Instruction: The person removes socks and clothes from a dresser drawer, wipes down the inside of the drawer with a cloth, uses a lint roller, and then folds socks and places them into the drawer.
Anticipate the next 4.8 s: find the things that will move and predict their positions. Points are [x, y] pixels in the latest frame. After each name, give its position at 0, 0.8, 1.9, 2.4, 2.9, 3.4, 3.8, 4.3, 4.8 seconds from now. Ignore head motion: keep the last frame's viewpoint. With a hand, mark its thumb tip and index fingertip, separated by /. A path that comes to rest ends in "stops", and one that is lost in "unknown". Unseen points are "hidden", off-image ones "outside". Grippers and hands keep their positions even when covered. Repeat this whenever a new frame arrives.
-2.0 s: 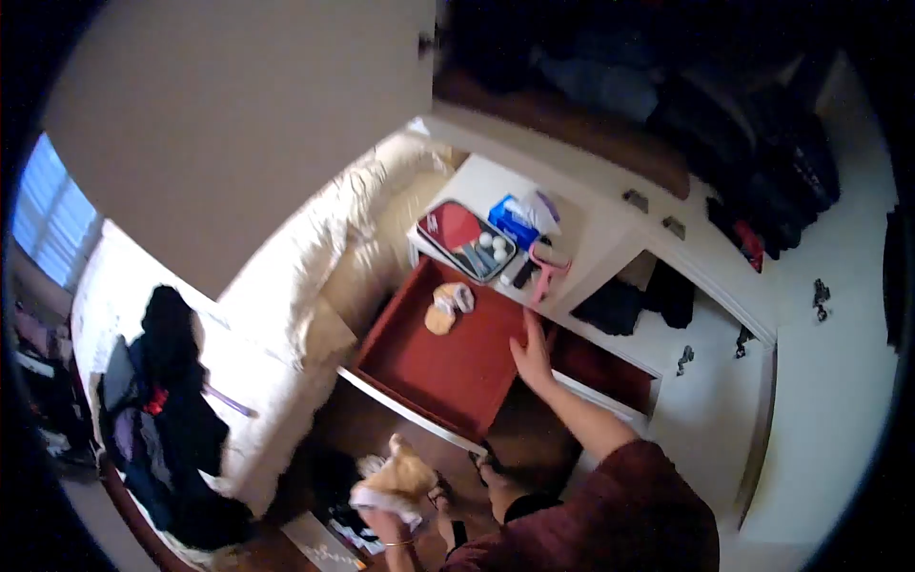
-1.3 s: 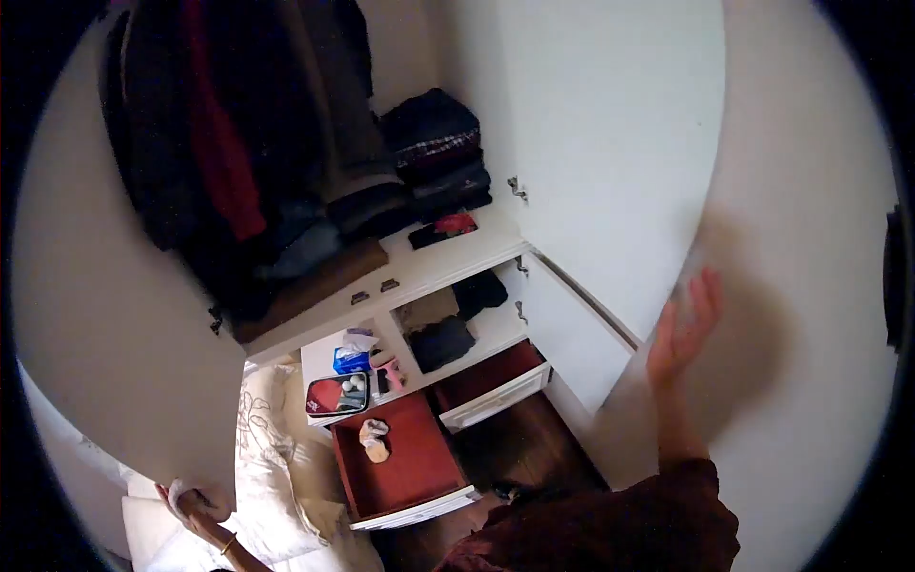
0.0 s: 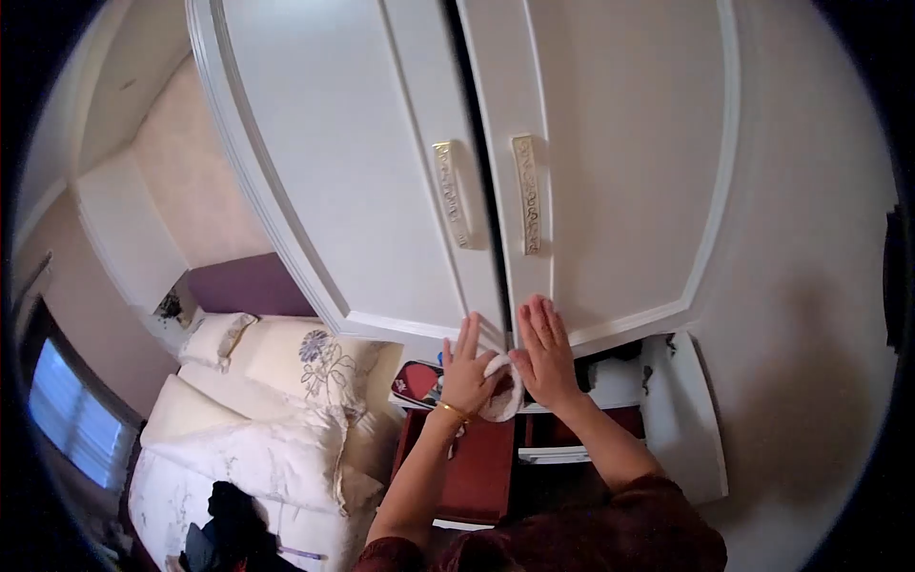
yellow sock with fluffy white lining: [500, 390] [443, 446] [442, 546] [447, 503] [459, 514] [417, 493] [435, 504] [406, 471] [439, 500]
white wardrobe door: [357, 164] [450, 257] [450, 257] [450, 257] [450, 257] [450, 257] [450, 257] [450, 257] hidden
white wardrobe door: [615, 164] [626, 246] stops
left hand: [501, 369]/[498, 356] [430, 439]/[427, 435] [420, 545]/[412, 543] [444, 508]/[438, 496] [459, 518]/[460, 514] [405, 507]/[429, 486] [403, 515]/[434, 495] [434, 542]/[433, 545] [440, 515]/[417, 521]
right hand: [516, 348]/[524, 308] [493, 326]/[495, 297] [428, 563]/[421, 557] [442, 487]/[442, 486] [439, 505]/[431, 508] [403, 493]/[400, 501] [436, 485]/[437, 496] [410, 462]/[407, 456] [455, 502]/[442, 503]

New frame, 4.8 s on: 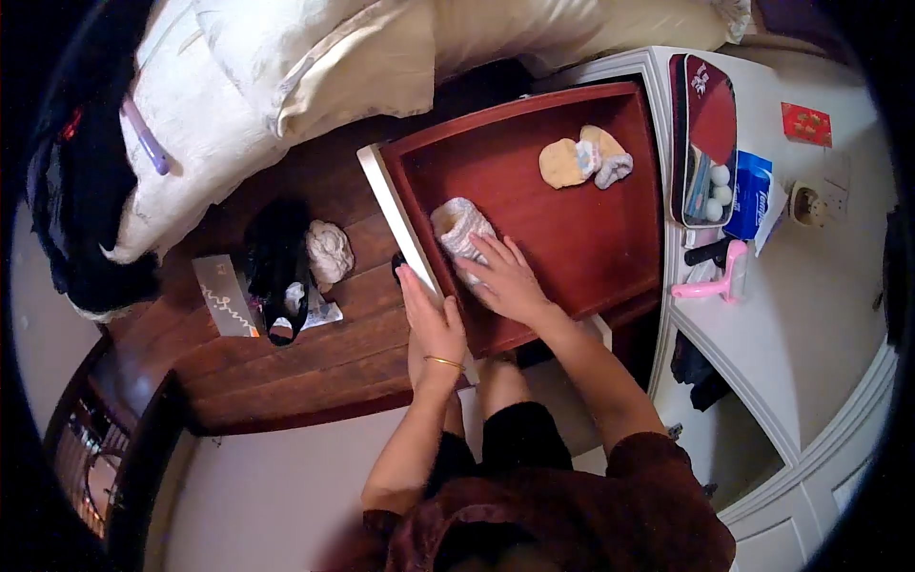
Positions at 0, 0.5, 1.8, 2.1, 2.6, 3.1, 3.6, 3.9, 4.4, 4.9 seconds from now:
yellow sock with fluffy white lining: [467, 246] [454, 223] [524, 161] [458, 224] [438, 193] [437, 212] [483, 343] [533, 360] [433, 123] [597, 160]
yellow sock with cat pattern: [585, 159] [585, 159] [585, 159] [585, 159] [585, 159] [585, 159] [585, 159] [585, 159] [585, 159] [625, 194]
right hand: [483, 287]/[467, 262] [460, 242]/[448, 221] [507, 176]/[507, 147] [473, 265]/[453, 245] [434, 163]/[420, 166] [445, 240]/[435, 207] [480, 348]/[465, 326] [535, 346]/[523, 334] [435, 165]/[413, 143] [567, 168]/[585, 139]

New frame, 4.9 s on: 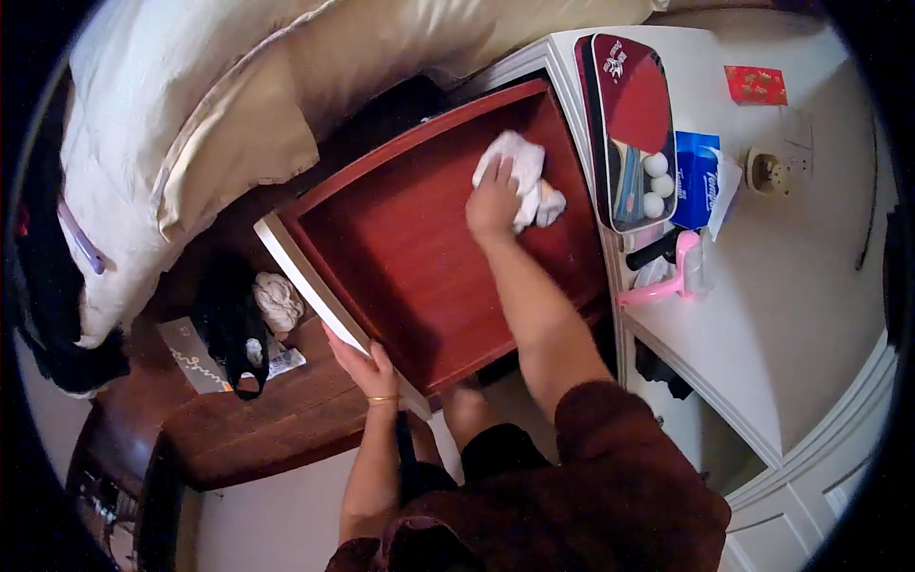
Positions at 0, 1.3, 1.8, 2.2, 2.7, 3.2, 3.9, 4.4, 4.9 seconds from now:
yellow sock with fluffy white lining: [515, 172] [557, 247] [390, 216] [547, 227] [507, 299] [565, 277] [517, 314] [517, 113] [567, 255]
yellow sock with cat pattern: [549, 204] [399, 288] stops
right hand: [483, 187]/[498, 152] [526, 258]/[558, 239] [394, 241]/[381, 216] [541, 245]/[542, 212] [477, 321]/[485, 312] [558, 304]/[556, 295] [513, 341]/[510, 335] [531, 139]/[526, 115] [572, 282]/[577, 256]

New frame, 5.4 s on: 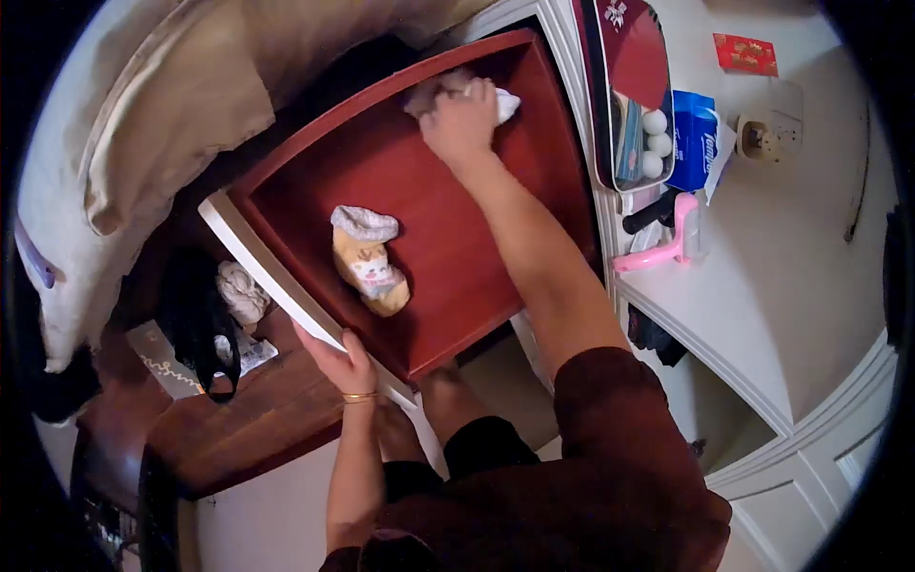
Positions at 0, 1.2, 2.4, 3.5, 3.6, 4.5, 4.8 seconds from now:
yellow sock with fluffy white lining: [463, 97] [486, 242] [513, 236] [403, 144] [333, 199] [509, 266] [438, 327]
yellow sock with cat pattern: [369, 260] [369, 260] [369, 260] [436, 329] [420, 352] [355, 425] [342, 443]
left hand: [344, 334]/[294, 316] [344, 334]/[294, 318] [347, 332]/[295, 317] [455, 380]/[456, 346] [446, 405]/[446, 372] [351, 449]/[338, 437] [334, 467]/[321, 459]
right hand: [429, 124]/[437, 108] [483, 260]/[483, 254] [493, 245]/[510, 236] [365, 181]/[361, 157] [334, 231]/[315, 204] [474, 282]/[482, 276] [399, 337]/[399, 329]

